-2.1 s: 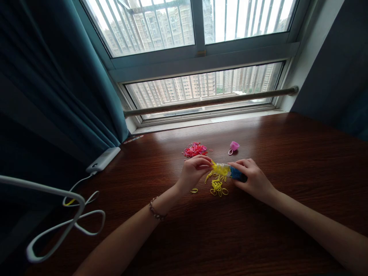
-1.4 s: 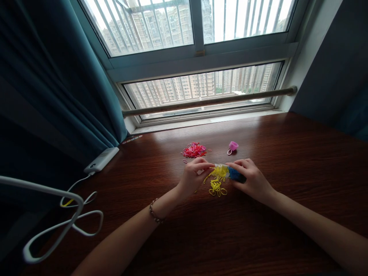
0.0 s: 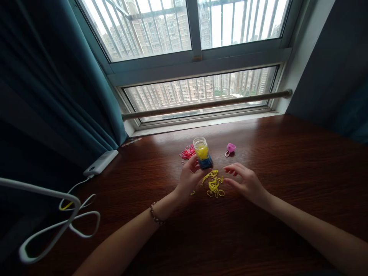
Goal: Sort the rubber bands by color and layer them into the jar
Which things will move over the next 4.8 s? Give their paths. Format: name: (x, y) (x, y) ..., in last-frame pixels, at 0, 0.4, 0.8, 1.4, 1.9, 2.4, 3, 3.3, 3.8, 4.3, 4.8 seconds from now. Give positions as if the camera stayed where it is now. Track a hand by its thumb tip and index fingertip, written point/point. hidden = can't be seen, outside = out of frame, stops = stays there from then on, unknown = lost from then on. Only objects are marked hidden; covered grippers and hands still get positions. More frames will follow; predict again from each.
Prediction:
small clear jar: (202, 153) (185, 170) (185, 173) (187, 175) (190, 175) (191, 176) (190, 175) (190, 175) (193, 176) (229, 167) (238, 164)
bunch of yellow rubber bands: (214, 185) (212, 183) (205, 179) (201, 174) (199, 172) (199, 170) hidden hidden hidden hidden hidden
bunch of yellow rubber bands: hidden hidden hidden hidden (205, 182) (205, 182) (205, 182) (205, 182) (205, 182) (205, 182) (214, 181)
left hand: (212, 171)/(207, 156) (185, 178)/(183, 164) (180, 179)/(181, 166) (181, 179)/(183, 167) (186, 183)/(187, 169) (187, 185)/(187, 170) (187, 187)/(186, 169) (187, 187)/(186, 169) (193, 189)/(190, 170) (192, 193)/(189, 193) (210, 179)/(211, 173)
right hand: (225, 182)/(224, 169) (214, 199)/(212, 169) (206, 185)/(203, 183) (203, 175)/(203, 176) (204, 170)/(205, 170) (204, 169)/(204, 170) (206, 172)/(199, 165) (207, 169)/(200, 164) (197, 181)/(196, 166) (227, 171)/(229, 161) (235, 167)/(237, 160)

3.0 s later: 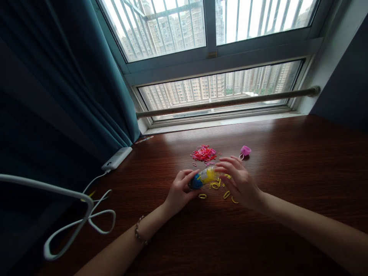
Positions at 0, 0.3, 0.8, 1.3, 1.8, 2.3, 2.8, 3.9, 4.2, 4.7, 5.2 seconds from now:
small clear jar: (204, 178) (204, 178) (208, 180) (249, 173) (259, 170) (256, 170) (253, 175) (248, 187) (249, 186) (251, 181) (249, 186)
bunch of yellow rubber bands: (220, 187) (220, 187) (220, 187) (220, 187) (230, 186) (232, 187) (236, 192) (238, 183) (241, 182) (240, 176) hidden
left hand: (200, 189)/(199, 171) (200, 189)/(200, 171) (206, 193)/(204, 172) (205, 197)/(202, 196) (224, 183)/(225, 177) (229, 206)/(234, 173) (236, 195)/(237, 195) (236, 183)/(232, 179) (236, 182)/(236, 181) (231, 179)/(233, 176) (244, 200)/(247, 188)
right hand: (223, 177)/(216, 169) (225, 174)/(217, 168) (213, 186)/(211, 169) (247, 177)/(248, 166) (255, 174)/(258, 166) (251, 177)/(252, 166) (249, 181)/(249, 170) (244, 194)/(240, 180) (245, 193)/(241, 180) (245, 188)/(243, 175) (244, 194)/(240, 177)

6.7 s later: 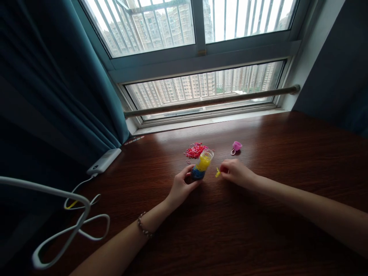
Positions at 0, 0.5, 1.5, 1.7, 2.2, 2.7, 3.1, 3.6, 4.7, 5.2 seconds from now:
small clear jar: (202, 165) (200, 163) (204, 169) (203, 168) (206, 174) (206, 169) (221, 156) (247, 143) stops
small bunch of yellow rubber bands: (218, 173) (214, 172) (217, 159) (215, 159) hidden hidden hidden hidden hidden hidden
left hand: (202, 181)/(197, 166) (200, 179)/(195, 166) (202, 181)/(198, 167) (202, 181)/(198, 167) (204, 186)/(201, 170) (203, 185)/(200, 169) (207, 190)/(202, 167) (206, 187)/(205, 172) (193, 171)/(197, 169) (184, 159)/(187, 153)
right hand: (223, 173)/(222, 175) (220, 172)/(218, 174) (223, 157)/(219, 153) (226, 154)/(223, 148) (217, 169)/(211, 153) (218, 166)/(222, 146) (221, 162)/(225, 138) (244, 145)/(250, 124) (217, 163)/(210, 159) (215, 154)/(210, 152)

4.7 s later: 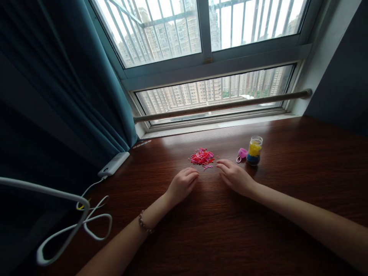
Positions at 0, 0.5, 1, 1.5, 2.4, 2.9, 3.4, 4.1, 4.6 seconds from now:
thin pink rubber band: hidden hidden (218, 162) (217, 161) (218, 181) (219, 196) stops
pink rubber band: (208, 167) (208, 167) (208, 167) (208, 167) (208, 167) (208, 167) (209, 191) stops
left hand: (197, 178)/(201, 176) (189, 164)/(192, 158) (187, 163)/(188, 161) (187, 162)/(187, 163) (196, 170)/(196, 171) (194, 169)/(194, 172) (206, 191)/(206, 193) (188, 164)/(192, 164) (190, 166)/(191, 165)
right hand: (222, 171)/(215, 166) (220, 160)/(215, 158) (219, 160)/(219, 159) (219, 159)/(217, 159) (209, 186)/(207, 186) (211, 170)/(208, 172) (208, 175)/(202, 170) (210, 172)/(208, 182) (212, 168)/(211, 179)

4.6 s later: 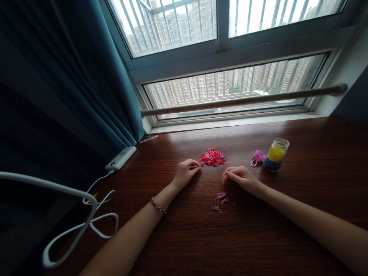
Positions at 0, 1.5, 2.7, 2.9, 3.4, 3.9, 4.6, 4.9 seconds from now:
left hand: (200, 168)/(200, 167) (197, 164)/(199, 163) (192, 164)/(191, 167) (187, 161)/(188, 160) (196, 168)/(203, 165) (219, 192)/(221, 192) (198, 167)/(203, 160) (200, 168)/(205, 163)
right hand: (227, 174)/(224, 185) (222, 179)/(220, 181) (228, 157)/(224, 157) (225, 162)/(223, 161) (220, 177)/(216, 178) (223, 166)/(217, 160) (220, 173)/(221, 188) (225, 161)/(220, 162)

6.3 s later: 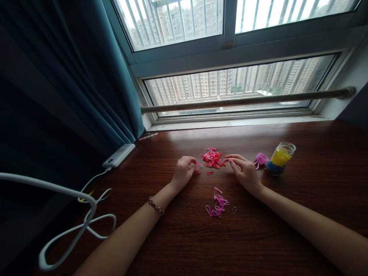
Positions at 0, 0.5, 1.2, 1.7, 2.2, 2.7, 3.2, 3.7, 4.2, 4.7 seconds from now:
pink rubber band: (199, 164) (200, 165) (216, 187) (214, 191) hidden hidden hidden hidden hidden hidden
pink rubber band: hidden hidden hidden (225, 163) (211, 227) stops
left hand: (196, 165)/(196, 164) (199, 166)/(201, 166) (213, 184)/(214, 183) (203, 169)/(204, 168) (203, 170)/(204, 158) (201, 168)/(202, 157) (220, 197)/(223, 197) (204, 171)/(201, 176) (205, 171)/(208, 167) (208, 176)/(212, 169)
right hand: (230, 161)/(224, 162) (219, 186)/(217, 193) (223, 169)/(217, 162) (230, 158)/(225, 160) (221, 172)/(216, 175) (225, 165)/(222, 162) (230, 160)/(225, 158) (223, 169)/(219, 163) (229, 162)/(224, 160) (228, 163)/(229, 162)

